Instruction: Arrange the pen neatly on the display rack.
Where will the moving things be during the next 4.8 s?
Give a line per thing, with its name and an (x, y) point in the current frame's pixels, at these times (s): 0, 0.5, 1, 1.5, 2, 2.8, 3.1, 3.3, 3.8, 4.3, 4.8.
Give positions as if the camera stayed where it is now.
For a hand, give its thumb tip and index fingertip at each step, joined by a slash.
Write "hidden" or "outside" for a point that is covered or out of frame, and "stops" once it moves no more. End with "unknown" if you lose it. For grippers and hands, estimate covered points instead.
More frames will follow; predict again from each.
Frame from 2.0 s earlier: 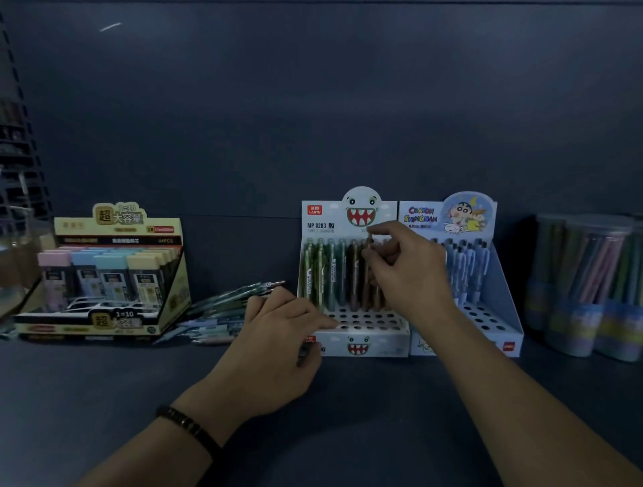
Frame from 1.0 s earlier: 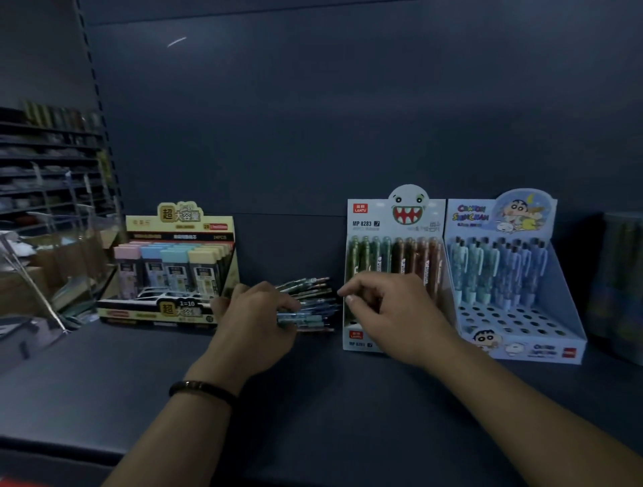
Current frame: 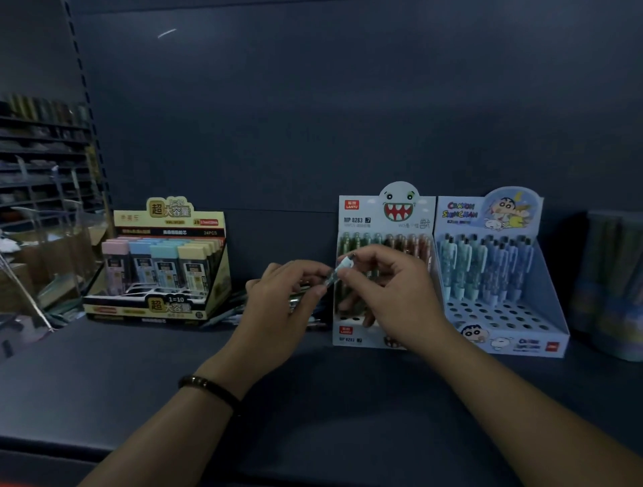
mint blue pen: (333, 276) (446, 234) (477, 256) (462, 270) (455, 272) (455, 272) (455, 272) (455, 272) (455, 272) hidden hidden
pink translucent pen: hidden (269, 327) (269, 327) (269, 327) (269, 327) (294, 325) (294, 329) (293, 333) (307, 300) (338, 269) (426, 258)
left hand: (319, 289)/(326, 272) (414, 288)/(416, 265) (459, 347)/(475, 326) (454, 347)/(474, 322) (452, 348)/(477, 326) (282, 326)/(281, 314) (284, 325)/(286, 324) (285, 327)/(287, 325) (292, 305)/(293, 302) (308, 294)/(315, 276) (393, 335)/(402, 318)
right hand: (345, 270)/(345, 268) (470, 202)/(475, 180) (490, 229)/(491, 201) (469, 243)/(460, 220) (484, 255)/(459, 228) (335, 288)/(330, 294) (337, 299)/(330, 306) (339, 298)/(331, 306) (319, 296)/(327, 289) (361, 257)/(365, 246) (444, 220)/(444, 210)

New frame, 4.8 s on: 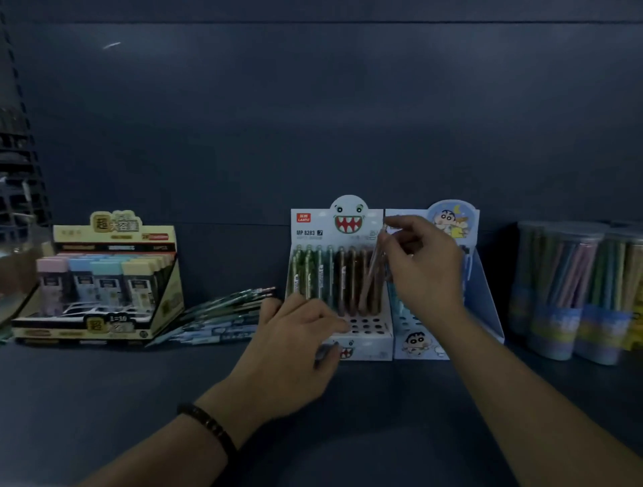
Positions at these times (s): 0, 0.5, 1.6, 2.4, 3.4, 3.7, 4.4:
pink translucent pen: (373, 269) (370, 281) stops
lavender blue pen: hidden (212, 340) hidden (236, 340) (266, 297) (305, 284) (478, 262)
left hand: (339, 346)/(349, 330) (331, 354)/(349, 333) (276, 318)/(290, 286) (222, 334)/(232, 321) (249, 321)/(258, 315) (298, 324)/(292, 303) (461, 342)/(461, 323)
right hand: (388, 232)/(387, 222) (375, 247)/(374, 234) (362, 262)/(355, 250) (297, 304)/(283, 311) (295, 282)/(290, 275) (323, 261)/(322, 250) (491, 233)/(492, 212)

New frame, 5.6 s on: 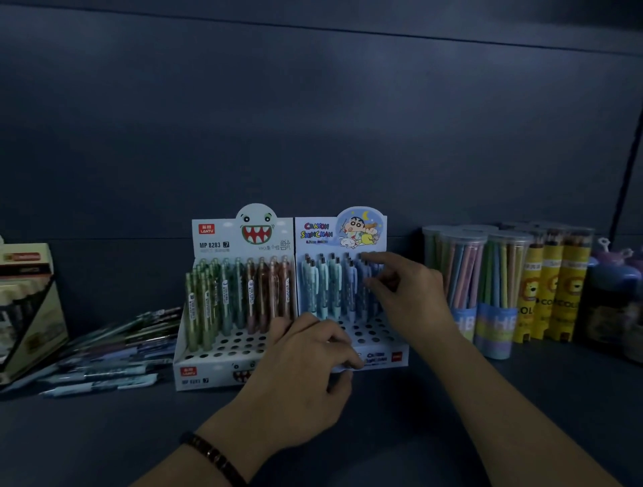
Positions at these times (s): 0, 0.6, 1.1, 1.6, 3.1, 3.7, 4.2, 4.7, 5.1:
mint blue pen: (100, 387) (100, 387) (106, 387) (115, 376) (333, 270) (328, 287) (322, 293) stops
left hand: (355, 369)/(365, 360) (238, 344)/(247, 338) (111, 384)/(123, 371) (107, 369)/(111, 373) (320, 348)/(326, 324) (309, 366)/(329, 330) (308, 370)/(327, 332) (229, 350)/(239, 328) (76, 389)/(89, 361)
right hand: (368, 277)/(364, 252) (310, 287)/(310, 286) (166, 353)/(162, 360) (162, 360)/(161, 347) (346, 234)/(346, 216) (331, 261)/(328, 240) (338, 274)/(322, 252) (274, 283)/(259, 283) (157, 345)/(146, 351)

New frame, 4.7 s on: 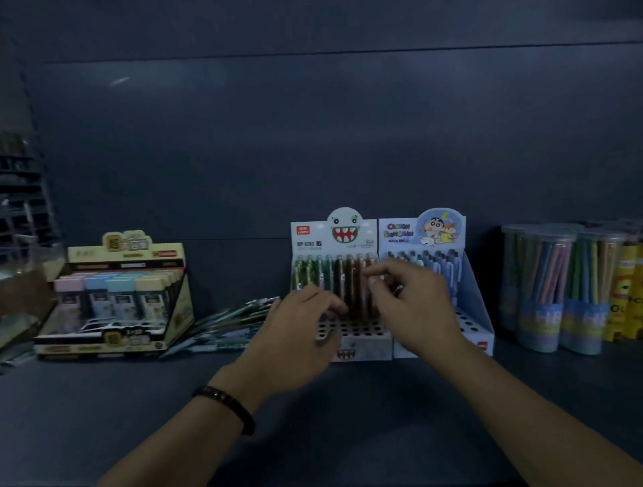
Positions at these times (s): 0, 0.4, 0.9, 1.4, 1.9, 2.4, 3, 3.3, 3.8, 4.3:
green translucent pen: (214, 348) (214, 348) (236, 343) (252, 360) (262, 355) stops
blue patterned pen: hidden hidden hidden hidden hidden hidden (380, 272) (435, 261) (436, 274) (425, 282)
left hand: (337, 331)/(345, 314) (219, 357)/(228, 335) (221, 354)/(235, 336) (219, 356)/(222, 348) (217, 350)/(223, 352) (173, 319)/(194, 300) (370, 276)/(370, 278) (420, 306)/(419, 292) (420, 339)/(421, 324) (417, 341)/(420, 321)
right hand: (374, 277)/(362, 276) (281, 325)/(274, 328) (279, 345)/(270, 353) (279, 347)/(269, 353) (264, 341)/(279, 366) (285, 331)/(288, 354) (397, 255)/(396, 259) (453, 221)/(453, 215) (443, 245)/(442, 233) (428, 257)/(427, 250)

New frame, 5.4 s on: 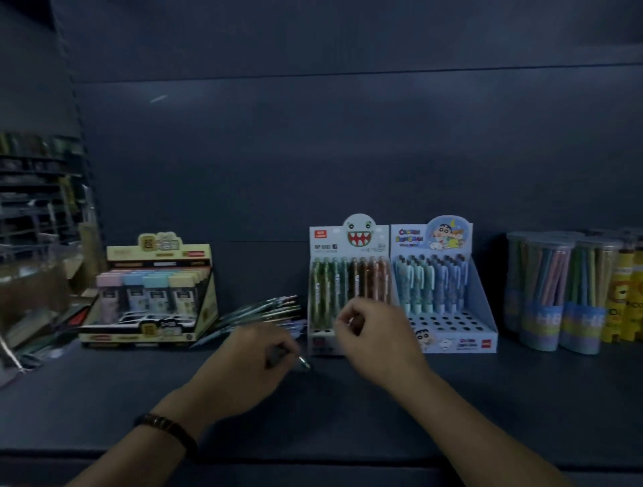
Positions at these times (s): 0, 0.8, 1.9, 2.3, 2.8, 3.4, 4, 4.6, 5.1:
green translucent pen: (294, 354) (285, 347) (359, 275) (352, 280) (348, 287) stops
mint blue pen: hidden hidden (214, 333) (214, 333) (214, 333) (214, 333) (228, 319) (227, 329) (221, 309)
left hand: (295, 355)/(301, 358) (260, 360)/(263, 345) (343, 331)/(343, 331) (340, 334)/(344, 328) (340, 333)/(344, 326) (336, 332)/(339, 330) (212, 331)/(212, 323) (210, 334)/(205, 341) (206, 320)/(201, 321)
right hand: (339, 320)/(343, 330) (302, 346)/(309, 353) (366, 240)/(367, 235) (353, 249)/(355, 239) (345, 260)/(347, 254) (356, 275)/(344, 253) (279, 319)/(276, 324) (275, 345)/(275, 330) (277, 343)/(275, 340)

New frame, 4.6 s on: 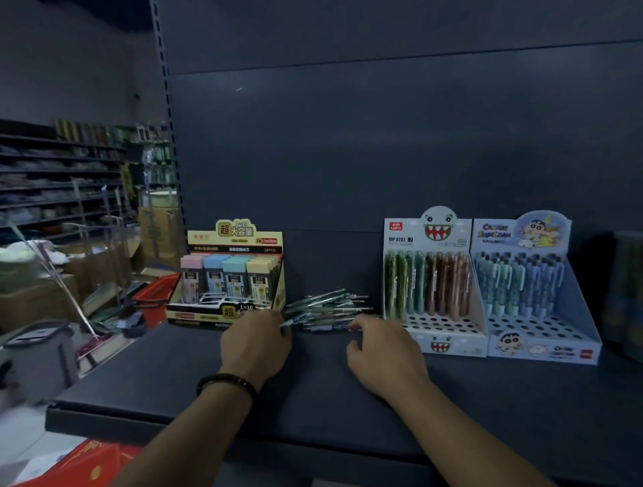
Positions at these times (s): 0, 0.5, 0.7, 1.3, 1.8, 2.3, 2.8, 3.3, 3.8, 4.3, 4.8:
mint blue pen: (301, 316) (298, 297) (311, 293) (472, 270) (523, 276) (512, 284) (499, 289) stops
left hand: (286, 320)/(280, 326) (285, 306)/(279, 307) (297, 307)/(292, 307) (459, 303)/(449, 303) (488, 323)/(499, 317) (502, 339)/(503, 331) (497, 351)/(502, 332) (493, 340)/(499, 329) (339, 317)/(344, 319) (324, 328)/(332, 313) (324, 326)/(326, 313)
right hand: (354, 336)/(350, 321) (355, 334)/(352, 331) (351, 328)/(352, 324) (482, 252)/(497, 227) (538, 249)/(548, 225) (513, 265)/(518, 242) (505, 275)/(500, 255) (510, 279)/(508, 251) (411, 306)/(407, 310) (375, 333)/(370, 336) (370, 340)/(367, 345)

